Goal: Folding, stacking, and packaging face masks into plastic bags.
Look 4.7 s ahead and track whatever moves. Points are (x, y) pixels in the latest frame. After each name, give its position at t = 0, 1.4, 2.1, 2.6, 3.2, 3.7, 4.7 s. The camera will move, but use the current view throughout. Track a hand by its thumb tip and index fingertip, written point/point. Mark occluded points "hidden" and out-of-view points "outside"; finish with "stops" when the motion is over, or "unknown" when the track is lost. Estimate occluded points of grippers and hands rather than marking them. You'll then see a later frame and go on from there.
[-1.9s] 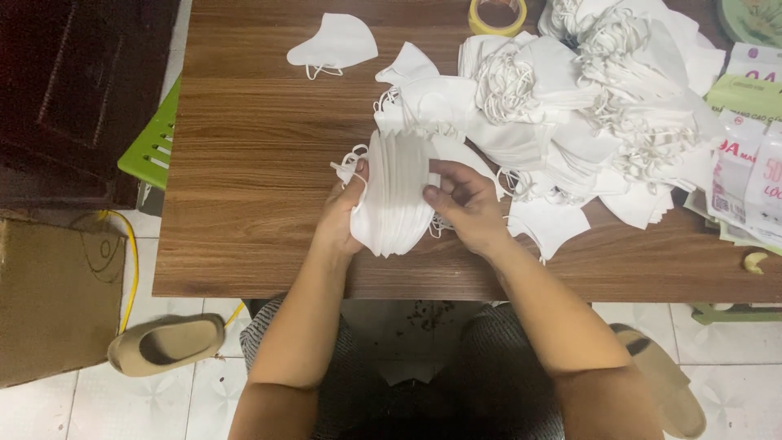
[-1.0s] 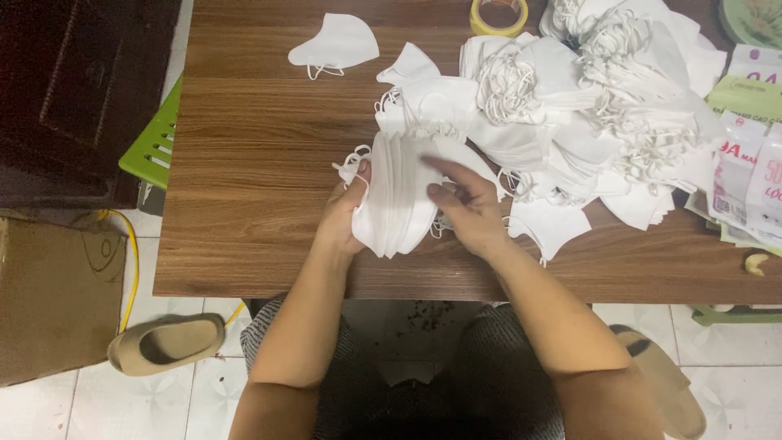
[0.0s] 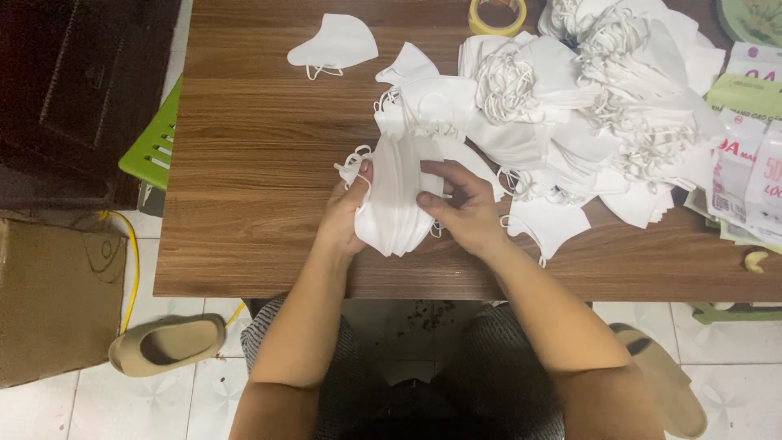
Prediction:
thick stack of white face masks: (395, 196) (395, 196) (397, 199) (404, 171) (312, 141) (300, 137) (283, 135)
red and white plastic mask bag: (767, 183) (767, 183) (767, 183) (767, 183) outside outside (334, 184)
small yellowish scrap: (755, 260) (755, 260) (755, 260) (755, 260) (755, 260) (755, 260) (743, 277)
left hand: (363, 167)/(380, 165) (363, 166)/(377, 165) (375, 168)/(374, 164) (348, 188)/(364, 140) (313, 161)/(310, 147) (302, 159)/(294, 145) (287, 158)/(285, 134)
right hand: (421, 197)/(425, 165) (421, 195)/(424, 158) (419, 195)/(439, 132) (437, 185)/(453, 150) (753, 213)/(780, 194) outside (719, 280)/(740, 276)

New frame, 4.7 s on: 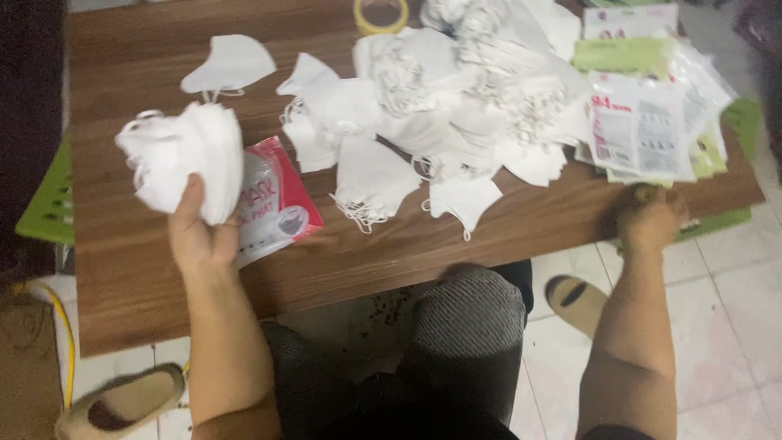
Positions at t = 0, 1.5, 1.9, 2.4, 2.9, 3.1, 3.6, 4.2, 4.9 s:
thick stack of white face masks: (186, 161) (345, 220) (371, 171) (367, 171) (368, 171) (367, 178) (370, 178) (325, 221) (328, 210)
red and white plastic mask bag: (271, 202) (271, 202) (261, 198) (260, 211) (247, 205) (240, 207) (233, 207) (276, 226) (264, 217)
left hand: (194, 183)/(190, 161) (344, 236)/(321, 173) (308, 249)/(276, 193) (280, 206)/(254, 192) (234, 207)/(232, 204) (276, 192)/(248, 166) (292, 211)/(272, 190) (294, 196)/(304, 191) (289, 189)/(301, 195)
right hand: (630, 201)/(645, 193) (358, 215)/(378, 182) (392, 160)/(404, 144) (388, 161)/(400, 145) (387, 157)/(402, 143) (386, 159)/(408, 145) (385, 161)/(408, 146) (346, 205)/(347, 192) (347, 213)/(358, 193)

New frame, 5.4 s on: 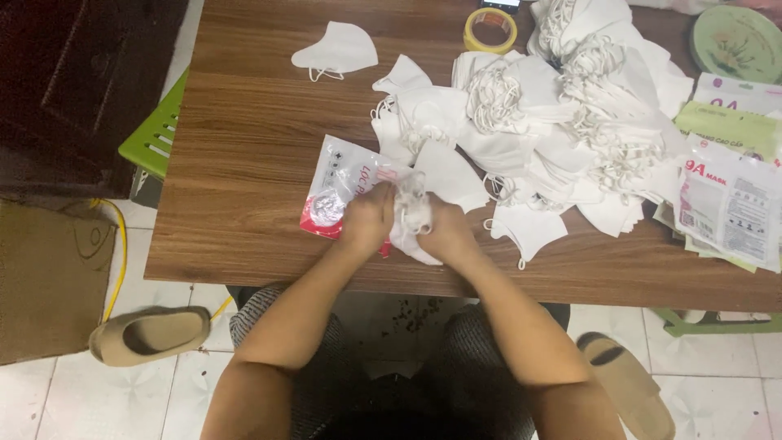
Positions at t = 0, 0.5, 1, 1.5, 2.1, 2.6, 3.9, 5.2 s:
thick stack of white face masks: (413, 220) (419, 221) (416, 221) (418, 230) (251, 141) stops
red and white plastic mask bag: (352, 193) (372, 182) (390, 206) (415, 226) (246, 139) (252, 139) stops
small pile of white face masks: (450, 176) (450, 176) (450, 176) (450, 176) (450, 176) (426, 200) (437, 155) (437, 155)
thin bunch of white face masks: hidden hidden hidden hidden hidden hidden (366, 159) (409, 207)
left hand: (391, 190)/(391, 189) (408, 209)/(410, 184) (437, 245)/(444, 221) (395, 226)/(393, 201) (273, 190)/(269, 150) (388, 191)/(391, 169) (336, 152)/(346, 144) (385, 176)/(397, 176)
right hand: (419, 223)/(422, 198) (412, 217)/(416, 206) (410, 217)/(407, 201) (429, 208)/(439, 194) (473, 174)/(480, 159) (430, 219)/(447, 157) (434, 215)/(443, 175) (426, 192)/(428, 186)

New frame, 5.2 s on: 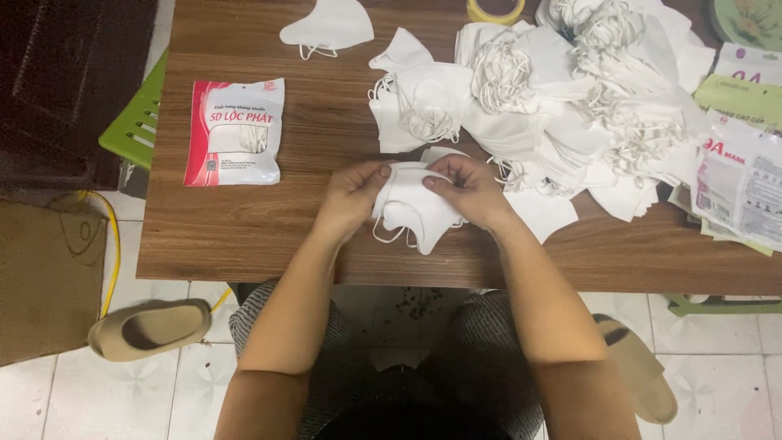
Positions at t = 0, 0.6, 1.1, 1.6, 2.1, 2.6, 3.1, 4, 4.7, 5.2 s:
thin bunch of white face masks: (409, 202) (414, 206) (365, 164) (368, 170) (390, 183) (411, 210) (371, 165) (370, 167) (383, 175) (410, 204)
left hand: (383, 170)/(396, 169) (397, 187)/(403, 179) (341, 150)/(348, 141) (347, 154)/(354, 146) (377, 166)/(382, 158) (398, 182)/(406, 176) (338, 153)/(342, 142) (345, 156)/(348, 143) (367, 164)/(368, 152) (396, 175)/(404, 169)
right hand: (427, 184)/(429, 178) (426, 185)/(428, 176) (446, 192)/(465, 151) (450, 191)/(460, 151) (429, 189)/(431, 179) (418, 189)/(423, 181) (443, 192)/(458, 155) (469, 164)/(463, 154) (446, 176)/(449, 170) (426, 181)/(428, 173)

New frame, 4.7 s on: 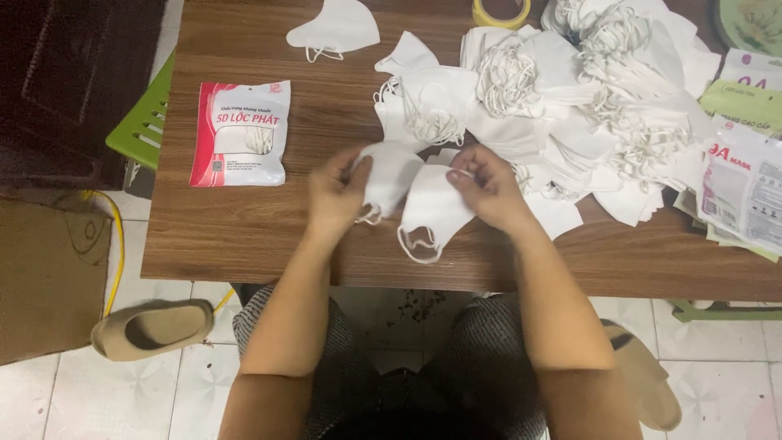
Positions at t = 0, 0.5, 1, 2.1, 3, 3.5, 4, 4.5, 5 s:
small pile of white face masks: (446, 161) (446, 161) (446, 161) (446, 161) (446, 161) (446, 161) (446, 161) (453, 187) (451, 191)
thin bunch of white face masks: (386, 176) (413, 205) (410, 197) (372, 170) (416, 213) (369, 165) (367, 168) (368, 171) (371, 173)
left hand: (371, 164)/(372, 153) (400, 176)/(407, 170) (397, 177)/(401, 152) (355, 165)/(367, 150) (416, 194)/(413, 188) (353, 149)/(354, 145) (346, 149)/(351, 146) (349, 151)/(355, 151) (352, 155)/(358, 153)
right hand: (450, 177)/(452, 171) (429, 182)/(431, 175) (420, 196)/(425, 177) (456, 189)/(471, 164) (415, 216)/(424, 196) (457, 187)/(477, 156) (462, 188)/(469, 167) (474, 172)/(475, 159) (471, 180)/(472, 171)

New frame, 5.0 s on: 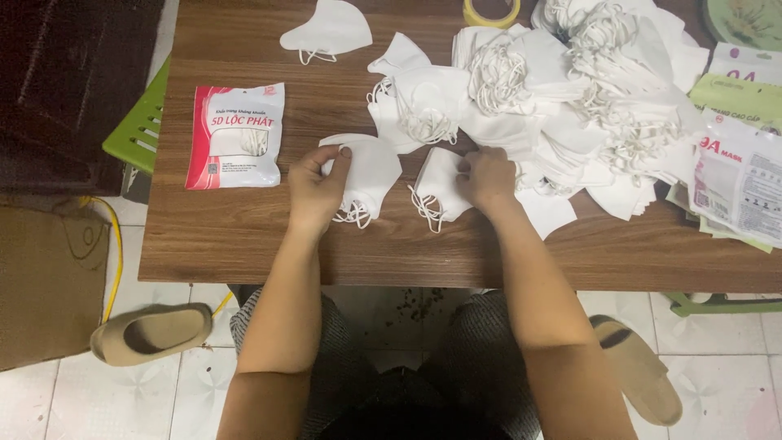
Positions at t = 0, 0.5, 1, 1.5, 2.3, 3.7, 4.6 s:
small pile of white face masks: (441, 187) (439, 184) (435, 180) (435, 180) (435, 180) (443, 186) (399, 207)
thin bunch of white face masks: (364, 172) (372, 181) (406, 199) (381, 181) (362, 175) (387, 184) (399, 205)
left hand: (345, 154)/(351, 153) (365, 162)/(370, 159) (385, 168)/(394, 169) (370, 162)/(371, 158) (351, 157)/(356, 151) (364, 157)/(368, 159) (394, 175)/(389, 172)
right hand: (465, 178)/(465, 169) (437, 180)/(438, 162) (421, 185)/(423, 173) (446, 174)/(457, 151) (454, 166)/(458, 161) (455, 179)/(460, 168) (414, 181)/(419, 177)

